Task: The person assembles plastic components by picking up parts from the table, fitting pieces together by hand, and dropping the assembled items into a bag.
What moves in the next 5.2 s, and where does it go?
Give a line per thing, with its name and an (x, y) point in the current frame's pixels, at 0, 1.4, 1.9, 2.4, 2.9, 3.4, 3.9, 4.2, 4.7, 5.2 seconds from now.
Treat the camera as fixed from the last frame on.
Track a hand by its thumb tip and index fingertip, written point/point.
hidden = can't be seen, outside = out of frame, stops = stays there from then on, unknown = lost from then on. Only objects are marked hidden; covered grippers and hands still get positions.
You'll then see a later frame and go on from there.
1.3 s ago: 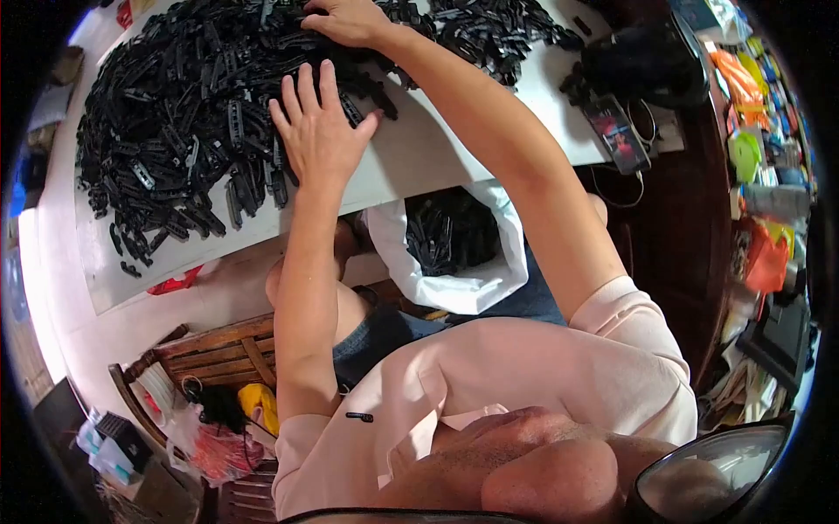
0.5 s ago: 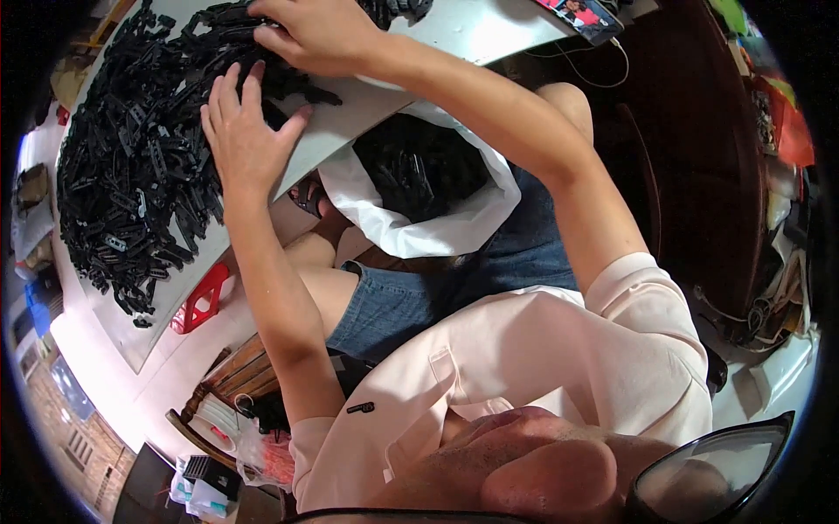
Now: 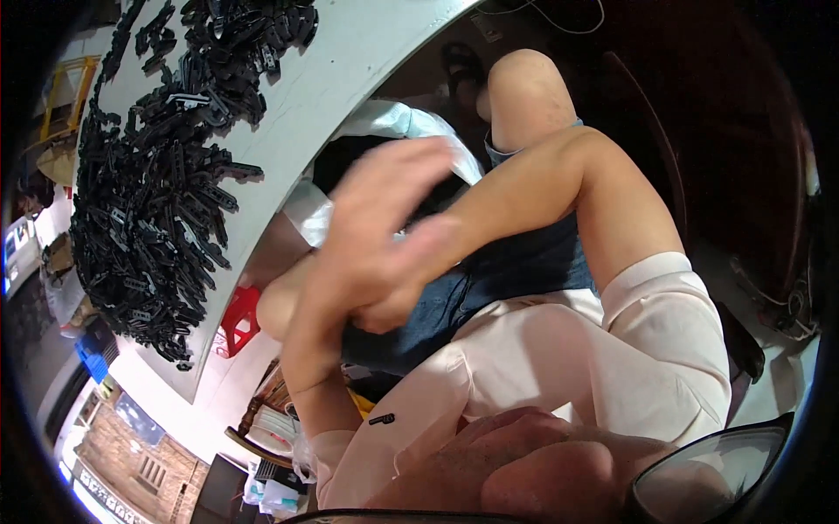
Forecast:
long black plastic piece: hidden hidden hidden hidden hidden hidden (237, 162) (234, 160) (248, 143) (270, 167)
left hand: (441, 216)/(448, 157) (647, 278)/(663, 225) (644, 151)/(623, 139) (663, 164)/(630, 146) (652, 143)/(614, 130) (207, 187)/(199, 165) (234, 183)/(223, 168) (244, 179)/(229, 172) (282, 167)/(252, 140) (287, 163)/(271, 149)
right hand: (357, 293)/(355, 284) (525, 239)/(620, 217) (577, 199)/(632, 151) (509, 250)/(566, 195) (545, 286)/(544, 216) (260, 141)/(255, 134) (272, 72)/(261, 62) (278, 84)/(268, 68) (267, 138)/(272, 146) (269, 148)/(269, 146)

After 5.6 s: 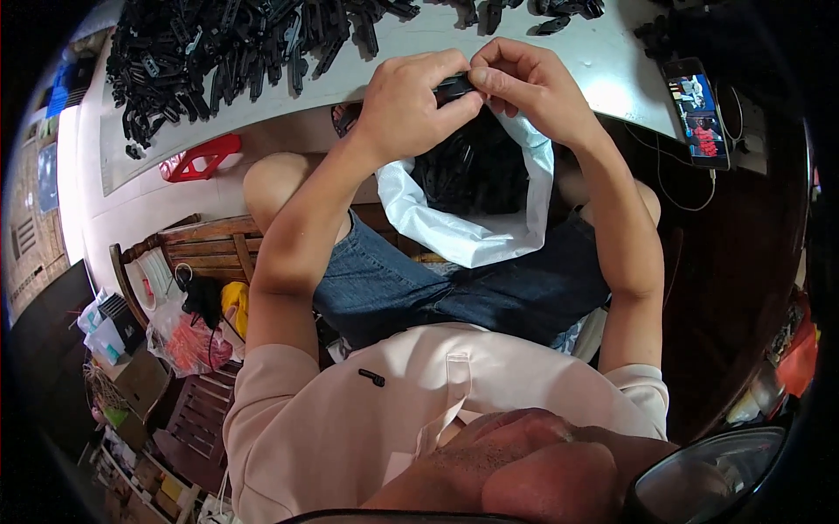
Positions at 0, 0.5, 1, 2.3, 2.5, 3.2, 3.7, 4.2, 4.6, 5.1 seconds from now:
long black plastic piece: hidden hidden (423, 31) (454, 71) (454, 82) hidden hidden hidden hidden hidden
short black plastic piece: hidden (495, 16) (505, 29) (467, 75) (468, 83) hidden hidden hidden hidden hidden
long black plastic piece: hidden hidden hidden hidden hidden (361, 29) (396, 37) (438, 51) (437, 52) (454, 84)
short black plastic piece: hidden hidden hidden hidden hidden (551, 32) (548, 37) (437, 66) (445, 52) (463, 86)
left hand: (481, 101)/(464, 80) (353, 46)/(380, 20) (425, 44)/(428, 19) (458, 93)/(461, 74) (462, 94)/(462, 76) (346, 34)/(363, 8) (363, 5)/outside (420, 31)/(437, 34) (450, 59)/(447, 47) (464, 98)/(447, 76)
right hand: (475, 76)/(469, 80) (491, 32)/(497, 16) (511, 36)/(514, 22) (472, 83)/(467, 66) (477, 83)/(473, 79) (539, 37)/(552, 29) (539, 42)/(549, 27) (462, 66)/(450, 53) (465, 54)/(461, 50) (482, 89)/(474, 84)

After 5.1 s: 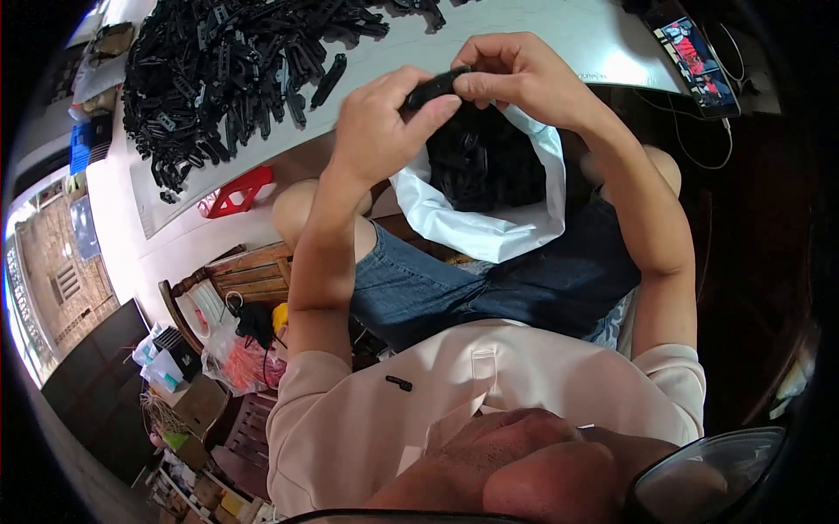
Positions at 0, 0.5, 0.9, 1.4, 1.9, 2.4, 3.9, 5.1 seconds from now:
long black plastic piece: (329, 80) (342, 59) (383, 51) (400, 69) (400, 63) (389, 46) (419, 64) hidden
short black plastic piece: hidden hidden hidden hidden (470, 10) (479, 2) (428, 71) hidden
left hand: (447, 99)/(428, 82) (366, 69)/(337, 57) (414, 82)/(400, 66) (409, 82)/(399, 56) (407, 71)/(395, 55) (399, 60)/(384, 37) (440, 82)/(426, 60) (437, 56)/(416, 42)
right hand: (458, 86)/(454, 83) (431, 33)/(424, 1) (474, 7)/outside (461, 6)/outside (476, 25)/(495, 16) (473, 13)/(487, 7) (443, 62)/(440, 60) (466, 18)/(469, 6)

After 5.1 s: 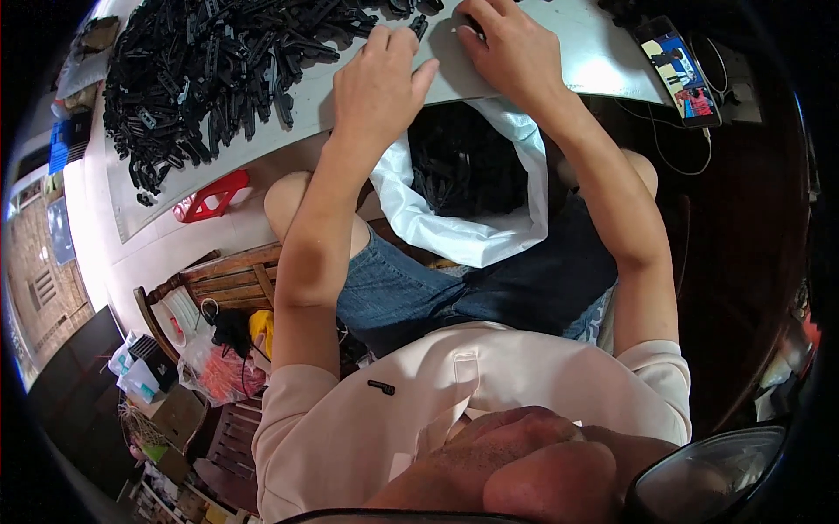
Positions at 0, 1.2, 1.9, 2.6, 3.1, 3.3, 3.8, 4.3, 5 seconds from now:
long black plastic piece: (416, 28) (437, 57) hidden hidden hidden hidden hidden hidden hidden
short black plastic piece: (472, 24) (448, 58) hidden hidden hidden hidden hidden hidden hidden
long black plastic piece: hidden hidden hidden (381, 43) (398, 49) (417, 47) (423, 58) (445, 104) hidden
short black plastic piece: hidden hidden (523, 7) (500, 20) (453, 39) (439, 51) (432, 62) (448, 100) hidden
left hand: (430, 62)/(410, 47) (447, 72)/(441, 60) (394, 57)/(370, 57) (402, 70)/(382, 62) (401, 62)/(385, 41) (421, 71)/(410, 40) (436, 75)/(421, 62) (349, 58)/(354, 41) (375, 52)/(363, 36)
right hand: (462, 26)/(465, 15) (458, 56)/(452, 57) (513, 5)/outside (497, 24)/(503, 13) (470, 32)/(457, 29) (457, 47)/(445, 43) (448, 62)/(434, 47) (460, 79)/(454, 74) (500, 18)/(504, 6)

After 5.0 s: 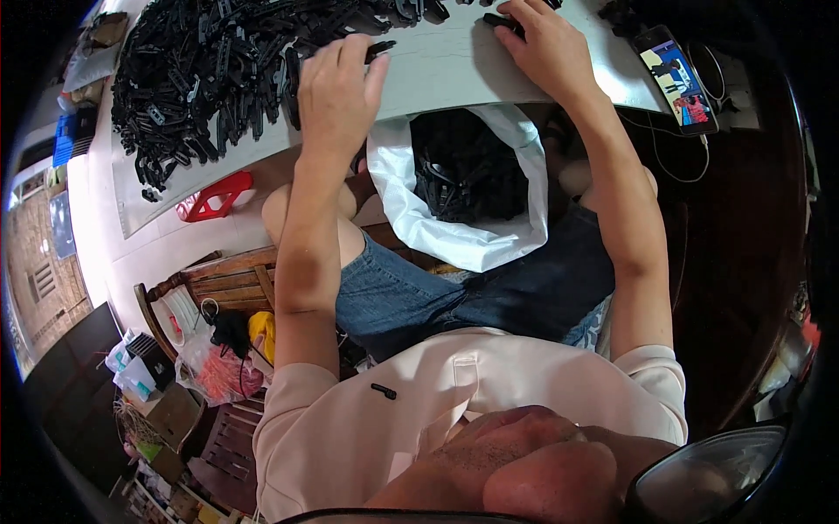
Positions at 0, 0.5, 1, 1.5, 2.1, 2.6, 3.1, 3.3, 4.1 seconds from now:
long black plastic piece: (376, 50) (420, 56) (433, 54) (439, 77) hidden hidden hidden hidden hidden
short black plastic piece: (502, 22) (475, 43) (449, 57) (449, 78) hidden hidden hidden hidden hidden
long black plastic piece: hidden hidden hidden hidden hidden hidden (345, 64) (351, 63) (404, 47)
short black plastic piece: hidden hidden hidden hidden hidden (519, 17) (521, 28) (515, 22) (451, 51)
left hand: (382, 58)/(372, 41) (432, 63)/(435, 59) (441, 67)/(445, 61) (449, 91)/(442, 78) (350, 54)/(358, 32) (375, 64)/(357, 59) (357, 69)/(332, 51) (360, 71)/(338, 47) (393, 54)/(389, 45)
right hand: (504, 27)/(508, 15) (470, 53)/(467, 43) (456, 63)/(448, 60) (459, 79)/(449, 68) (519, 15)/(528, 2) (516, 19)/(529, 16) (518, 31)/(527, 21) (510, 24)/(521, 20) (465, 57)/(461, 44)

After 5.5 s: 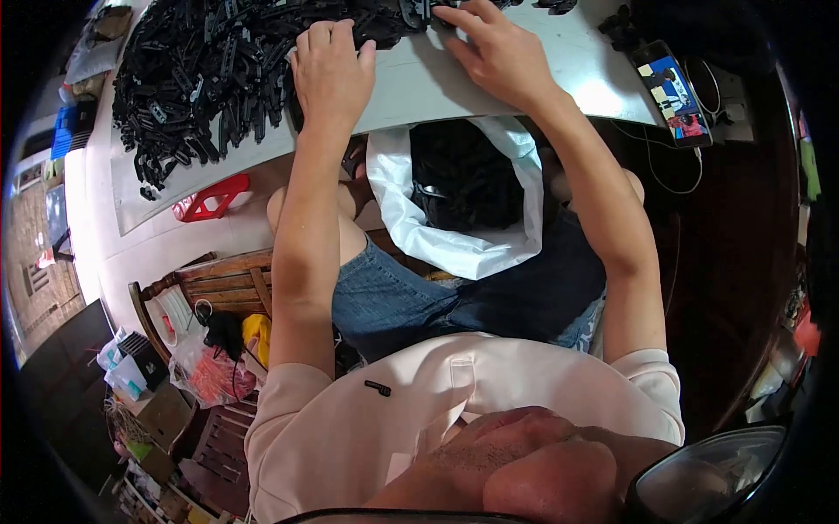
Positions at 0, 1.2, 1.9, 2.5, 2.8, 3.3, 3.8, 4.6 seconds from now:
long black plastic piece: hidden (420, 50) (430, 64) hidden hidden hidden hidden hidden
short black plastic piece: (443, 22) (455, 65) (441, 69) hidden hidden hidden hidden hidden
long black plastic piece: hidden (362, 55) (362, 55) (384, 46) (366, 51) (393, 56) (413, 50) (427, 95)
short black plastic piece: hidden hidden hidden hidden (495, 9) (502, 20) (444, 80) (440, 93)
left hand: (368, 44)/(351, 22) (400, 54)/(416, 57) (442, 78)/(435, 65) (410, 62)/(382, 45) (397, 70)/(377, 64) (393, 75)/(378, 58) (428, 70)/(411, 41) (445, 95)/(442, 83)
right hand: (450, 42)/(447, 18) (462, 68)/(437, 61) (454, 62)/(448, 54) (463, 82)/(463, 73) (494, 18)/(501, 6) (504, 25)/(517, 18) (452, 62)/(445, 76) (453, 88)/(450, 92)

